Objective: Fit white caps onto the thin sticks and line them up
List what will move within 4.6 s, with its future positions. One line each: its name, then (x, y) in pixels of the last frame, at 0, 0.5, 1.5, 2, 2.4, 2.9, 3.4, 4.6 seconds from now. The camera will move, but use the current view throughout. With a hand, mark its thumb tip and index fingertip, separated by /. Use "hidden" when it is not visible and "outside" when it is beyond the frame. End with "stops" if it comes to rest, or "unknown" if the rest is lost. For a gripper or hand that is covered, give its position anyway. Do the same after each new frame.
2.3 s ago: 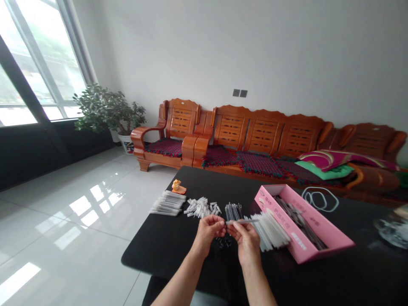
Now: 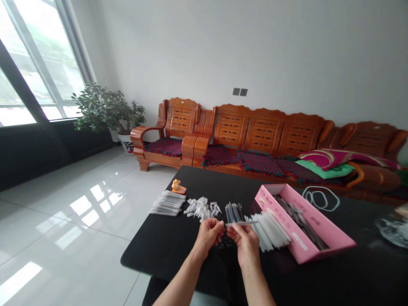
translucent white pen barrel: (240, 224) (241, 223) (241, 222) (241, 223) (241, 224) (242, 225) (238, 229) (215, 224)
small black pen tip: (224, 224) (225, 224) (226, 224) (225, 225) (225, 226) (229, 231) (231, 245) hidden
left hand: (224, 220)/(223, 230) (225, 220)/(223, 230) (227, 223)/(224, 229) (227, 223)/(223, 228) (228, 224)/(224, 231) (225, 229)/(225, 233) (202, 218)/(201, 217) (210, 213)/(208, 211)
right hand: (233, 223)/(238, 224) (234, 222)/(238, 224) (234, 222)/(238, 224) (233, 223)/(238, 224) (233, 223)/(238, 225) (237, 225)/(240, 226) (236, 231)/(235, 227) (221, 232)/(218, 236)

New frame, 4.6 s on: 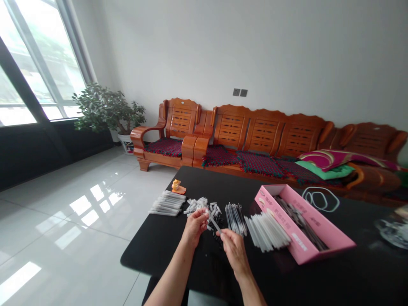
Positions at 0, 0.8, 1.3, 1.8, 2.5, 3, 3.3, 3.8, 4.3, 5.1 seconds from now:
translucent white pen barrel: (215, 224) (215, 225) (212, 225) (167, 198) hidden hidden hidden hidden hidden hidden
left hand: (210, 214)/(208, 211) (211, 211)/(208, 217) (209, 214)/(207, 218) (163, 192)/(162, 193) (177, 207)/(177, 204) (186, 215)/(188, 212) (186, 215)/(189, 213) (216, 221)/(219, 221) (233, 215)/(230, 213) (229, 212)/(230, 213)

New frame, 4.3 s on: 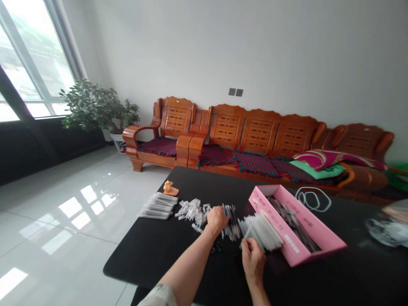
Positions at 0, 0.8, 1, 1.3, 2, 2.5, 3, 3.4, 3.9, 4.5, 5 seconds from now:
translucent white pen barrel: (247, 235) (247, 234) (246, 234) (237, 226) (227, 227) (241, 221) (235, 226) (234, 229) (230, 231) (245, 226) (242, 232)
thin dark pen refill: (225, 216) (223, 212) (214, 213) (201, 220) (201, 234) (217, 235) (218, 237) (219, 238) (222, 237) hidden hidden
left hand: (226, 217)/(223, 215) (222, 214)/(223, 215) (215, 211)/(216, 215) (202, 213)/(200, 217) (204, 225)/(202, 228) (213, 240)/(211, 245) (214, 243)/(213, 237) (214, 244)/(213, 235) (217, 240)/(215, 232) (211, 238)/(214, 239) (219, 246)/(220, 247)
right hand: (244, 239)/(243, 243) (244, 240)/(243, 244) (242, 240)/(242, 245) (234, 235)/(235, 236) (225, 231)/(225, 227) (236, 224)/(238, 222) (231, 229)/(232, 227) (230, 232)/(232, 230) (225, 233)/(227, 231) (242, 230)/(244, 228) (241, 234)/(243, 231)

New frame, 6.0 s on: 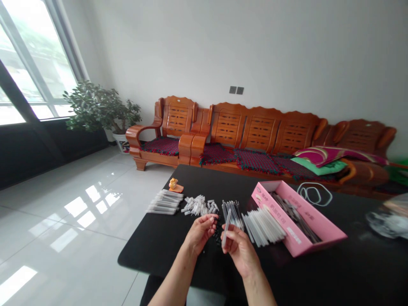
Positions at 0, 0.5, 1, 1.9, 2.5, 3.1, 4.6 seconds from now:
translucent white pen barrel: (226, 228) (236, 225) (235, 224) (238, 226) stops
right hand: (227, 230)/(224, 227) (234, 227)/(236, 223) (233, 224)/(237, 223) stops

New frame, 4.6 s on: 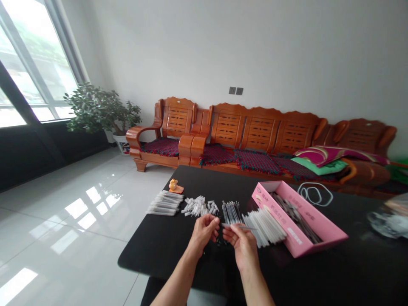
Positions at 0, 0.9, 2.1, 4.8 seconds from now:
translucent white pen barrel: (239, 227) (240, 228) (235, 230) (215, 226)
small black pen tip: (221, 224) (233, 240) (230, 247) hidden
left hand: (221, 220)/(219, 224) (204, 221)/(204, 222) (208, 219)/(210, 219) (210, 212)/(213, 212)
right hand: (232, 224)/(235, 225) (238, 225)/(240, 226) (233, 229)/(235, 232) (221, 229)/(219, 241)

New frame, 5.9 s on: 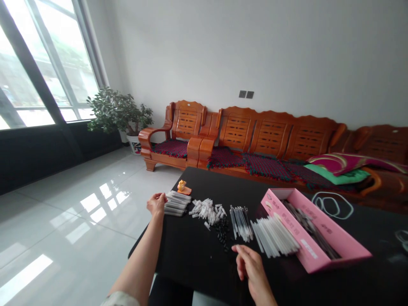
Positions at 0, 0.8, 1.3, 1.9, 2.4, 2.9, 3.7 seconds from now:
translucent white pen barrel: hidden (255, 232) (256, 243) (258, 240) (258, 241) (259, 242) (253, 214)
thin dark pen refill: hidden hidden hidden (234, 219) (235, 220) (230, 212) (231, 231)
left hand: (164, 193)/(164, 195) (165, 195)/(165, 194) (206, 217)/(208, 215) (235, 217)/(231, 216) (234, 218)/(233, 217) (230, 213)/(230, 217) (225, 239)/(223, 244)
right hand: (237, 244)/(234, 250) (259, 240)/(259, 243) (257, 240)/(258, 250) (258, 240)/(261, 251) (258, 240)/(260, 249) (259, 241)/(259, 248) (246, 218)/(249, 217)

